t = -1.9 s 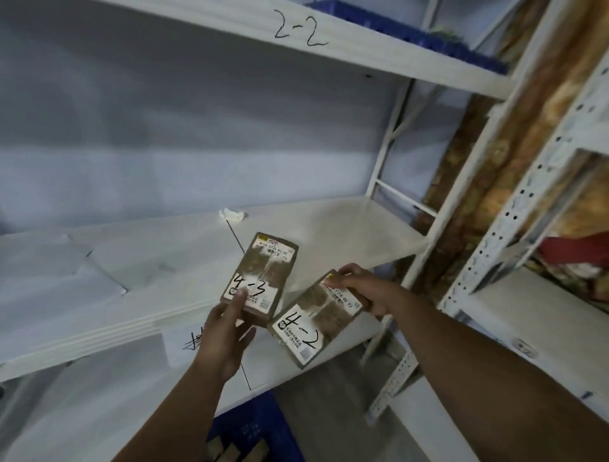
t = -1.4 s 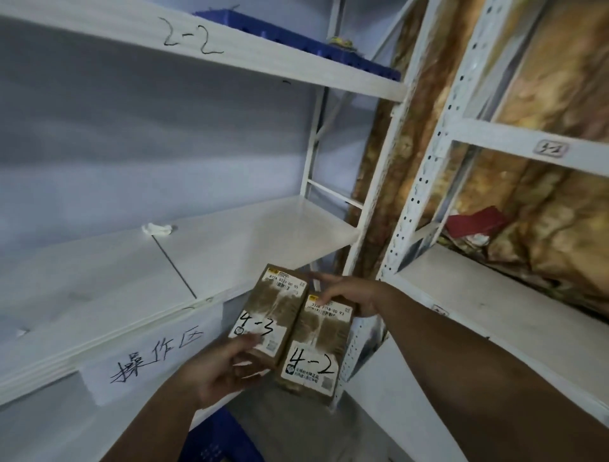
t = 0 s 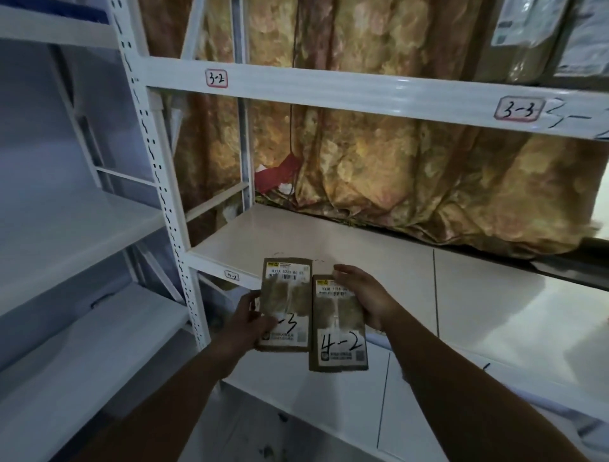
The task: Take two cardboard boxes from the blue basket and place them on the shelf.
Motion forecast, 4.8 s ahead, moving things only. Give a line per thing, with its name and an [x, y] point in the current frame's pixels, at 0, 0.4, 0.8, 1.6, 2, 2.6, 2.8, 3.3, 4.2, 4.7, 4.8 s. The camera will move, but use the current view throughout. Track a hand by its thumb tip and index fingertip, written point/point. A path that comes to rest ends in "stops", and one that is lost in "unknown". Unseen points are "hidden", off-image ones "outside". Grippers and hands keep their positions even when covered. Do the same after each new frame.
small cardboard box marked 4-3: [285, 304] [278, 276] [263, 243] [254, 259] [246, 251] [219, 239] [215, 240] [212, 241] [280, 233] [345, 251] [365, 254]
small cardboard box marked 4-2: [338, 323] [324, 295] [300, 255] [286, 268] [293, 250] [267, 217] [262, 218] [259, 217] stops
left hand: [279, 318]/[269, 292] [283, 268]/[277, 252] [263, 224]/[255, 211] [269, 247]/[246, 227] [261, 239]/[237, 222] [234, 242]/[203, 212] [230, 243]/[198, 213] [229, 243]/[198, 217] [293, 242]/[264, 205] [333, 243]/[335, 227] [352, 251]/[355, 232]
right hand: [329, 273]/[329, 267] [316, 264]/[320, 244] [295, 229]/[310, 218] [270, 245]/[292, 234] [277, 229]/[299, 222] [252, 213]/[277, 196] [253, 216]/[273, 196] [251, 222]/[266, 199] [296, 231]/[292, 242] [364, 239]/[354, 246] [389, 241]/[373, 249]

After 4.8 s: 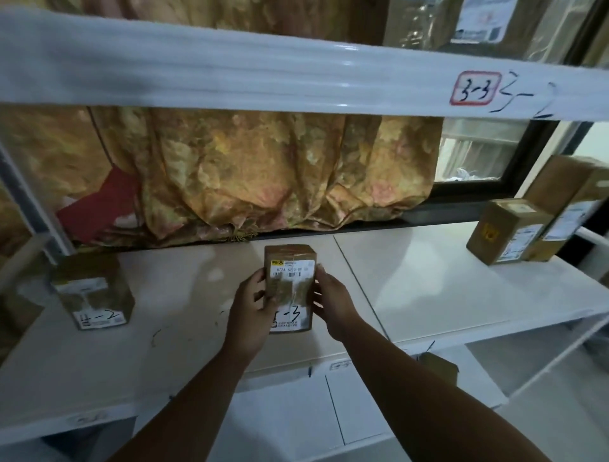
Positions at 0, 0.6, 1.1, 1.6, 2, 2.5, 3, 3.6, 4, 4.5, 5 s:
small cardboard box marked 4-3: [289, 289] [360, 273] [319, 270] [318, 271] [318, 271] [318, 271] [318, 271] hidden hidden hidden hidden
left hand: [275, 295]/[269, 268] [360, 276]/[353, 260] [326, 305]/[308, 272] [307, 322]/[311, 311] [302, 344]/[306, 333] [246, 451]/[220, 410] unknown
right hand: [315, 265]/[298, 280] [385, 260]/[370, 269] [334, 262]/[322, 273] [344, 316]/[338, 313] [338, 329]/[337, 325] [293, 377]/[270, 352] outside unknown

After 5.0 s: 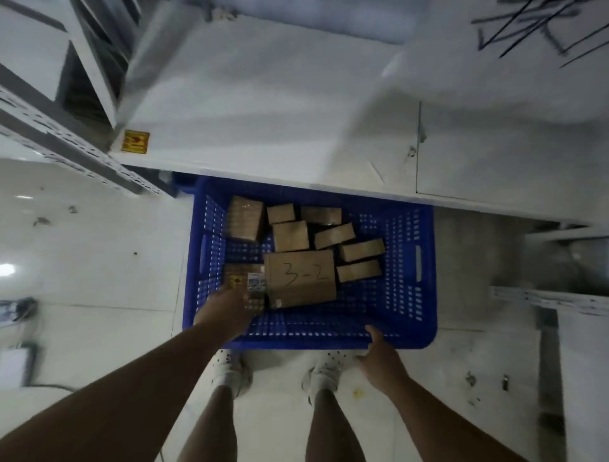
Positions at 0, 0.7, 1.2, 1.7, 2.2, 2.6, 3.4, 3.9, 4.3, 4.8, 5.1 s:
large flat cardboard box marked 3-2: [300, 278] [300, 278] [302, 286] [304, 288] [307, 288] [310, 286] [380, 295] [584, 367] hidden hidden hidden
small cardboard box marked 2-3: [247, 304] [247, 304] [242, 297] [264, 266] [263, 288] [258, 288] [289, 266] [412, 258] outside hidden hidden
left hand: [251, 304]/[248, 296] [235, 310]/[242, 285] [244, 300]/[243, 281] [257, 266]/[258, 266] [255, 281]/[259, 286] [257, 280]/[254, 281] [300, 269]/[286, 254] [479, 286]/[395, 173] unknown
right hand: [352, 356]/[368, 324] [290, 282]/[293, 262] [286, 276]/[288, 254] [299, 288]/[301, 262] [306, 288]/[299, 260] [298, 286]/[302, 257] [358, 260]/[353, 249] [574, 276]/[542, 244] unknown

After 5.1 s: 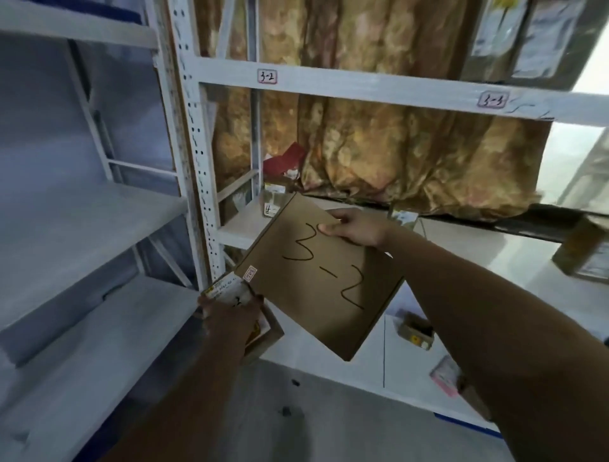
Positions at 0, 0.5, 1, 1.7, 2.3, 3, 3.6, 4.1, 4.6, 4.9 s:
large flat cardboard box marked 3-2: [321, 273] [403, 213] [443, 145] [358, 24] [341, 38] [307, 48] [295, 48] [295, 43] [284, 32] [284, 32]
small cardboard box marked 2-3: [243, 312] [314, 216] [320, 159] [236, 90] [244, 29] [242, 15] [255, 18] [251, 21] outside outside
left hand: [257, 292]/[210, 295] [343, 210]/[284, 187] [344, 162]/[298, 123] [265, 92]/[207, 50] [266, 44]/outside [266, 16]/outside [275, 29]/outside [274, 28]/outside [281, 15]/outside [290, 8]/outside
right hand: [316, 226]/[318, 219] [414, 162]/[410, 146] [430, 78]/[431, 52] outside outside outside outside outside outside outside

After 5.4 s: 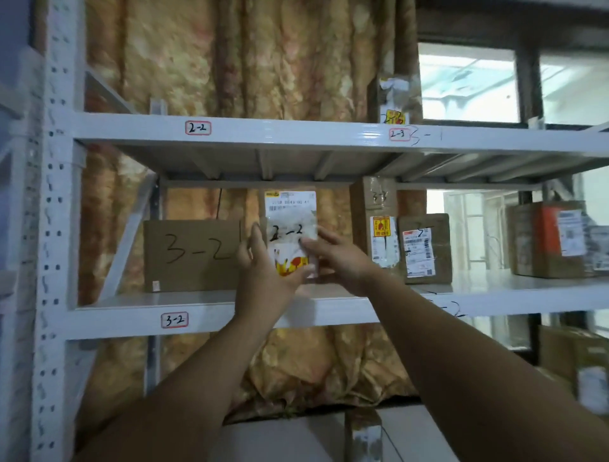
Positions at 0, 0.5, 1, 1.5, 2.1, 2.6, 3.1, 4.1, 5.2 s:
small cardboard box marked 2-3: [289, 233] [434, 147] [510, 94] [470, 90] [431, 101] [429, 103] [431, 106] [431, 106] hidden
left hand: [310, 264]/[252, 220] [414, 166]/[398, 152] [456, 142]/[450, 123] [414, 123]/[393, 132] [415, 121]/[396, 125] [413, 121]/[394, 129] [415, 131]/[399, 117] [369, 319]/[335, 294] unknown
right hand: [299, 240]/[300, 229] [401, 172]/[442, 136] [476, 110]/[537, 76] [451, 92]/[481, 66] [420, 115]/[445, 85] [436, 111]/[437, 106] [436, 132]/[439, 117] [368, 295]/[347, 280] unknown

